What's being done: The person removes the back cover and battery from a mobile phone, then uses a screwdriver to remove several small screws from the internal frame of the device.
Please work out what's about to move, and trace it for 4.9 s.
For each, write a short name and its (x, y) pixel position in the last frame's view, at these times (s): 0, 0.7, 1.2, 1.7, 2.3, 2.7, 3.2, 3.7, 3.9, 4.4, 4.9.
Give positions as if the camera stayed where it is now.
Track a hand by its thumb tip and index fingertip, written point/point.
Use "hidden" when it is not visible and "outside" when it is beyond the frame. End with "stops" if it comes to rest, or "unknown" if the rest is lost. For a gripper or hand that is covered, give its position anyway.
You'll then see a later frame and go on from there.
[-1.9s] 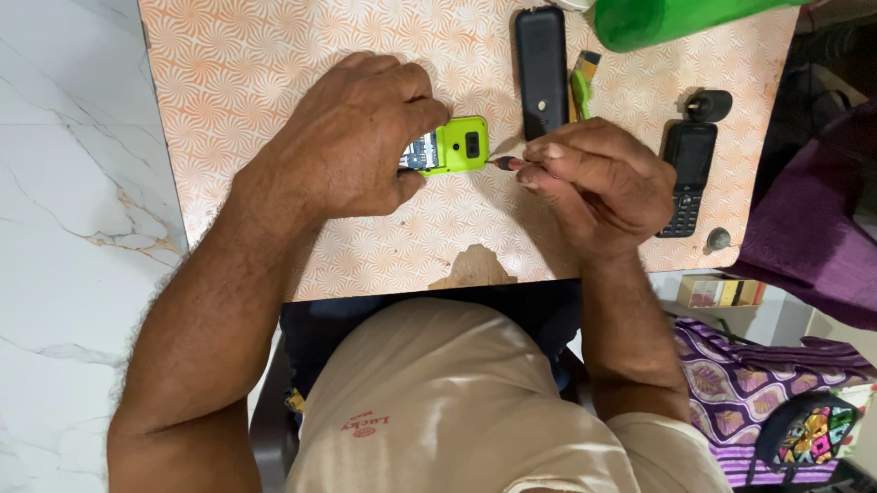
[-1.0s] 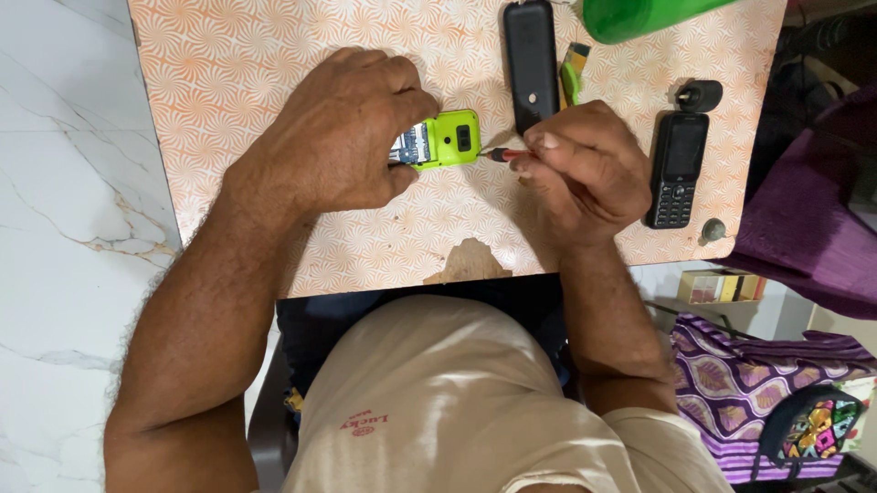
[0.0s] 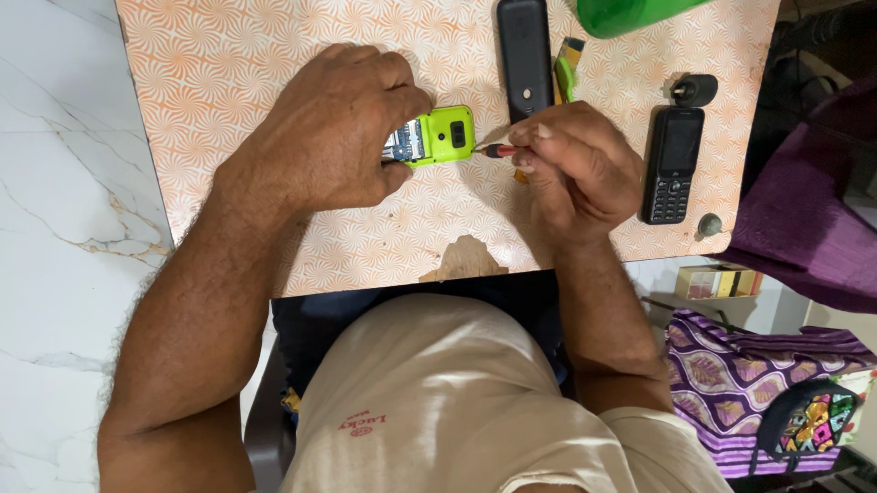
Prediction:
right hand: (517, 149)/(529, 131) (512, 161)/(525, 138) (517, 160)/(542, 137) (519, 158)/(534, 137) (506, 162)/(516, 146) (509, 159)/(519, 142) (493, 157)/(516, 133) (505, 142)/(526, 123) (503, 154)/(519, 128) stops

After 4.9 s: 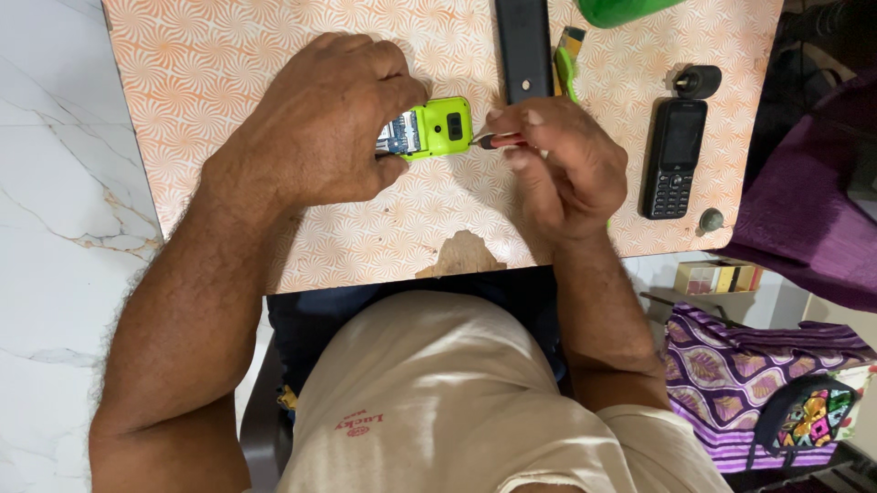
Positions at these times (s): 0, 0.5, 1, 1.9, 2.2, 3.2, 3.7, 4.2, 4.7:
small red screwdriver: (503, 140) (500, 134) (518, 127) (502, 141) (513, 154) (507, 146) (500, 148) (505, 146) (513, 138)
left hand: (394, 165)/(419, 102) (400, 187)/(294, 54) (292, 208)/(203, 152) (369, 176)/(302, 114) (440, 128)/(442, 46) (401, 163)/(431, 99) (400, 163)/(428, 99) stops
right hand: (508, 144)/(525, 117) (514, 122)/(527, 102) (519, 117)/(547, 90) (509, 134)/(534, 109) (500, 153)/(526, 124) (516, 154)/(526, 133) (510, 150)/(517, 135) (496, 159)/(520, 133) (527, 141)/(542, 111)

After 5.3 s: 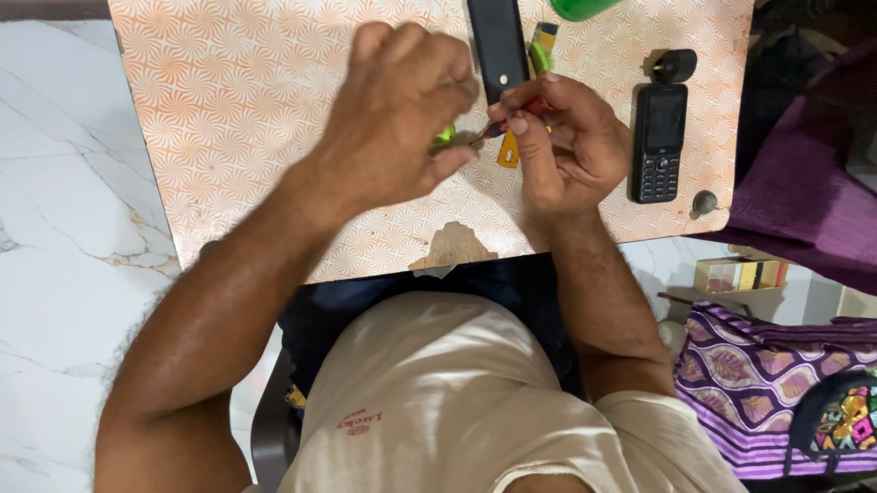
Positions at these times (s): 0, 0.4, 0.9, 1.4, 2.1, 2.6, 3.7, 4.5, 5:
small red screwdriver: (508, 122) (514, 116) (511, 76) (492, 70) (477, 81) (467, 92) (468, 93) (474, 85) (473, 87)
lime green mobile phone: (438, 134) (438, 134) (399, 134) stops
left hand: (470, 164)/(470, 107) (469, 148)/(475, 129) (389, 175)/(404, 120) (386, 170)/(400, 131) stops
right hand: (520, 115)/(547, 79) (529, 110)/(560, 74) (512, 82)/(549, 42) (497, 67)/(532, 30) (477, 82)/(496, 53) (480, 81)/(483, 66) (480, 85)/(487, 59) (490, 82)/(493, 56) (485, 83)/(485, 53)

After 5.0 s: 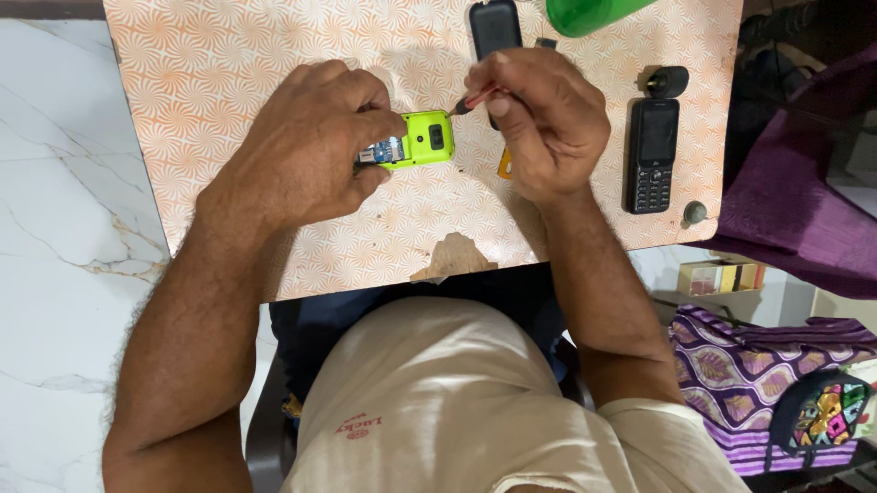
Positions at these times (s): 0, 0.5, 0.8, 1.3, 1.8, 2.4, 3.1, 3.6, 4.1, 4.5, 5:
small red screwdriver: (477, 99) (472, 100) (469, 102) (472, 98) (473, 100) (460, 113) (468, 103) (489, 108) (503, 111) (512, 112) (514, 108)
lime green mobile phone: (399, 141) (398, 141) (397, 141) (396, 142) (397, 143) (396, 142) (397, 143) (396, 144) (449, 132) stops
left hand: (383, 178)/(397, 135) (381, 179)/(396, 137) (381, 179)/(396, 137) (380, 180)/(395, 138) (379, 179)/(394, 137) (379, 178)/(394, 135) (382, 178)/(395, 134) (381, 184)/(397, 138) (468, 172)/(450, 143) (459, 160)/(460, 143) (465, 182)/(464, 157)
right hand: (488, 95)/(491, 67) (485, 95)/(489, 65) (479, 96)/(487, 68) (473, 102)/(485, 67) (479, 94)/(489, 63) (465, 115)/(468, 93) (472, 98)/(481, 66) (499, 96)/(516, 53) (500, 105)/(519, 66) (502, 110)/(527, 71) (511, 105)/(533, 64)

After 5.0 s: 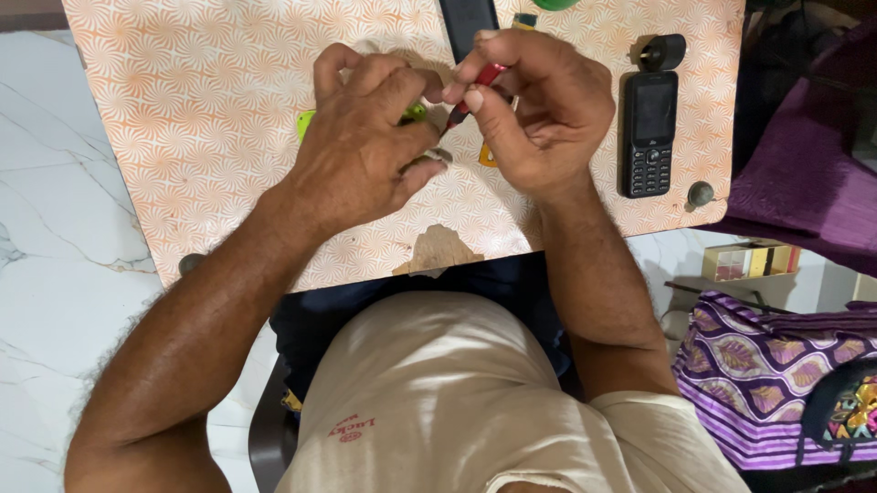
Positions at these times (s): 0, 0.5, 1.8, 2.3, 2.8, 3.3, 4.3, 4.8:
small red screwdriver: (474, 90) (439, 110) (397, 91) (391, 104) (414, 90) (408, 104) (395, 121) (398, 120)
lime green mobile phone: (411, 114) (362, 142) (360, 143) (361, 144) (362, 146) (371, 149) stops
left hand: (442, 171)/(437, 145) (346, 171)/(363, 127) (353, 178)/(362, 129) (355, 176)/(364, 130) (357, 177)/(365, 132) (359, 173)/(364, 137) (365, 178)/(361, 142) (362, 183)/(365, 143)
right hand: (473, 87)/(488, 41) (443, 116)/(472, 73) (408, 93)/(413, 60) (409, 103)/(405, 81) (417, 92)/(445, 62) (404, 106)/(429, 74) (389, 109)/(404, 86) (392, 123)/(397, 95)

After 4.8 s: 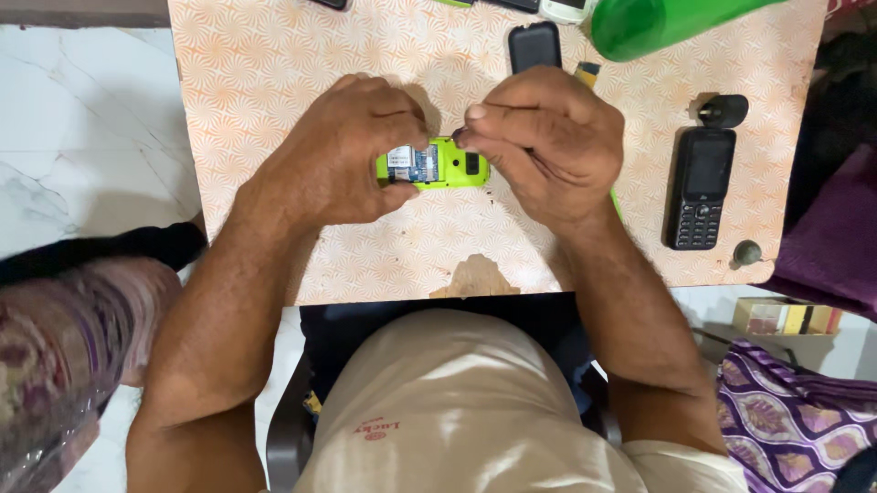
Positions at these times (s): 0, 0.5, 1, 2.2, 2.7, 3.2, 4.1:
small red screwdriver: (465, 136) (462, 135) (463, 133) (461, 118) (461, 118) (465, 110) (470, 104)
lime green mobile phone: (433, 162) (434, 161) (434, 159) (436, 153) (438, 148) stops
left hand: (411, 190)/(421, 152) (409, 185)/(418, 150) (409, 189)/(417, 149) (414, 181)/(421, 143) (417, 177)/(423, 141) stops
right hand: (456, 137)/(469, 112) (465, 148)/(473, 123) (468, 144)/(476, 123) (469, 121)/(465, 100) (476, 119)/(469, 92) (470, 114)/(465, 89) (478, 105)/(475, 78)

